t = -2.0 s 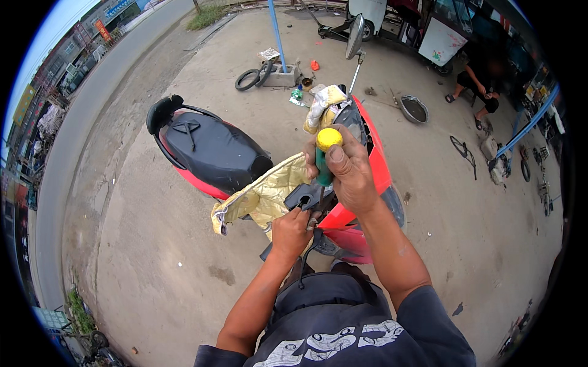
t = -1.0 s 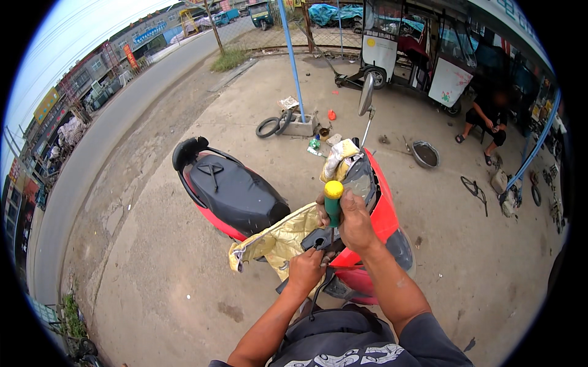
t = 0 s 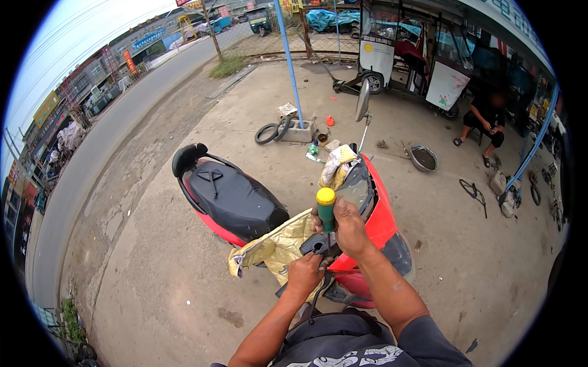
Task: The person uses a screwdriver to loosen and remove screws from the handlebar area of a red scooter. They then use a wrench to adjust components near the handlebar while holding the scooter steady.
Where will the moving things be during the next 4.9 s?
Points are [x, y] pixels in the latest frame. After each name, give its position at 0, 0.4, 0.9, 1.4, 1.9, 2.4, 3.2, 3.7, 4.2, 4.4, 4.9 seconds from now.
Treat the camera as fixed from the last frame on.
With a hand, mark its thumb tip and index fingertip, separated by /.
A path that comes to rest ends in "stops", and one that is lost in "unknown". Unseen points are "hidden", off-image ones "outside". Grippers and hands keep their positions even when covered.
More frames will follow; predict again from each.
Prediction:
right hand: [340, 199]/[315, 211] [339, 200]/[313, 212] [342, 200]/[312, 210] [340, 198]/[314, 210] [345, 202]/[315, 214] [346, 198]/[317, 223] [348, 202]/[317, 216] [351, 209]/[317, 218] [340, 210]/[315, 213] [341, 210]/[314, 215] [343, 203]/[316, 224]

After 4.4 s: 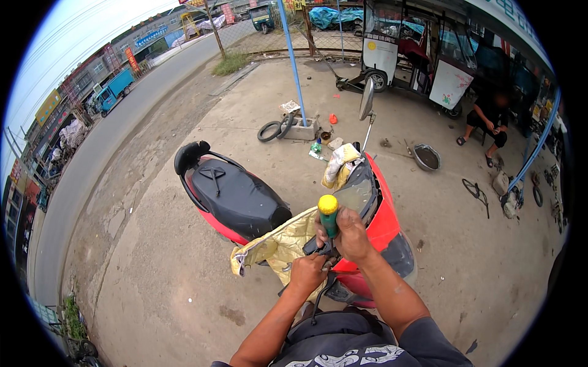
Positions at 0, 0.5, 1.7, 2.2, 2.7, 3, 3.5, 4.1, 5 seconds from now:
green screwdriver with yellow cap: [330, 228] [331, 229] [333, 224] [353, 220] [378, 222] [393, 229] [390, 254] [311, 261] [321, 239]
silver open-end wrench: hidden hidden hidden hidden [306, 273] [288, 272] [291, 281] [300, 286] [314, 261]
scooter handlebar with red cowling: [356, 196] [356, 196] [356, 196] [356, 196] [356, 196] [356, 196] [356, 196] [356, 196] [352, 208]
left hand: [331, 263]/[325, 262] [328, 263]/[323, 261] [327, 263]/[323, 260] [322, 266]/[323, 260] [314, 263]/[310, 260] [297, 262]/[299, 259] [306, 271]/[306, 268] [317, 276]/[308, 279] [329, 254]/[312, 258]
right hand: [344, 211]/[316, 215] [346, 204]/[318, 224] [352, 199]/[321, 223] [382, 192]/[343, 216] [371, 224]/[371, 222] [406, 209]/[396, 221] [416, 230]/[387, 246] [339, 267]/[343, 254] [342, 250]/[345, 246]

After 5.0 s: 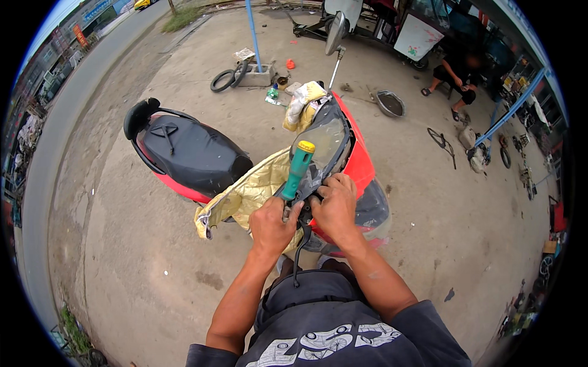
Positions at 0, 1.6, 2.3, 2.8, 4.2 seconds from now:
green screwdriver with yellow cap: [291, 187] [296, 186] [302, 187] [306, 189] [369, 176]
left hand: [302, 204]/[283, 210] [303, 204]/[289, 210] [306, 205]/[292, 211] [307, 205]/[294, 212] [323, 227]/[306, 208]
right hand: [315, 198]/[318, 193] [319, 197]/[323, 192] [320, 202]/[322, 204] [322, 195]/[326, 198] [366, 171]/[388, 156]

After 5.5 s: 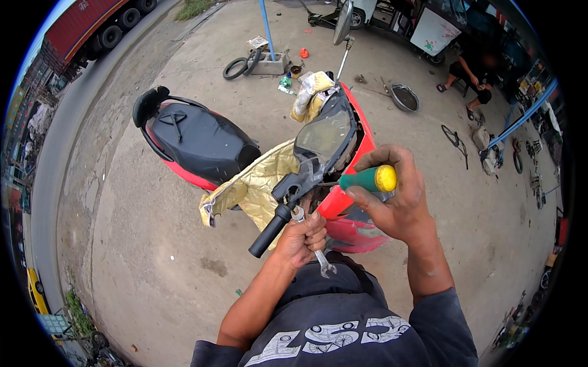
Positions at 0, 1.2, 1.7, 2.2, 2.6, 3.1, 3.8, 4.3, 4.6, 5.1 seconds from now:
green screwdriver with yellow cap: [353, 181] [356, 175] [356, 173] [358, 171] [360, 171] stops
left hand: [316, 212]/[318, 192] [315, 209]/[312, 216] [315, 210]/[312, 215] [314, 211]/[314, 207] [313, 211]/[316, 203] [315, 212]/[316, 191] stops
right hand: [350, 190]/[374, 158] [357, 183]/[375, 145] [358, 177]/[371, 141] [361, 174]/[376, 137] [363, 174]/[382, 135] [365, 174]/[381, 135] [367, 170]/[385, 130] stops

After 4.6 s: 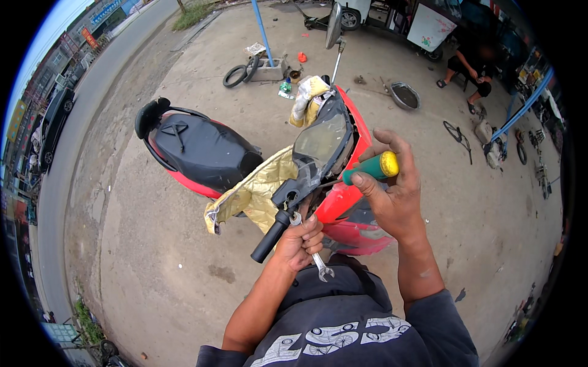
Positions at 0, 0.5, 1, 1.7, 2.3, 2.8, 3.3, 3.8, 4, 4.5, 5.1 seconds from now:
right hand: [361, 175]/[375, 134] [360, 175]/[378, 134] [358, 170]/[381, 126] [360, 165]/[376, 126] [363, 167]/[377, 125] [365, 163]/[381, 122] [369, 163]/[380, 123] [371, 162]/[384, 123] [370, 163]/[381, 124] [369, 164]/[389, 119] [372, 162]/[386, 127]

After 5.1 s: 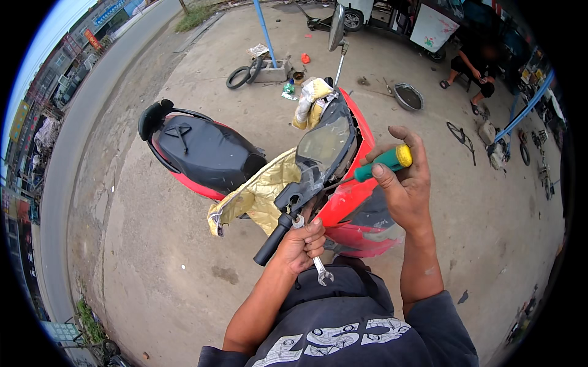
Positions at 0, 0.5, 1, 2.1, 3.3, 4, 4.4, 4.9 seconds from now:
green screwdriver with yellow cap: [367, 172] [373, 182] [373, 207] [350, 235] [329, 291] [324, 284] [312, 279] [299, 280]
silver open-end wrench: [311, 250] [311, 255] [304, 269] [288, 263] [256, 262] [234, 276] [239, 259] hidden
left hand: [318, 220]/[322, 206] [318, 226]/[316, 205] [303, 234]/[304, 219] [271, 226]/[273, 238] [251, 227]/[247, 234] [215, 249]/[220, 252] [241, 219]/[243, 233] [299, 248]/[306, 235]
right hand: [374, 166]/[389, 131] [385, 178]/[398, 143] [397, 212]/[419, 172] [388, 252]/[418, 205] [348, 303]/[340, 291] [329, 301]/[323, 287] [316, 297]/[311, 280] [298, 296]/[299, 281]

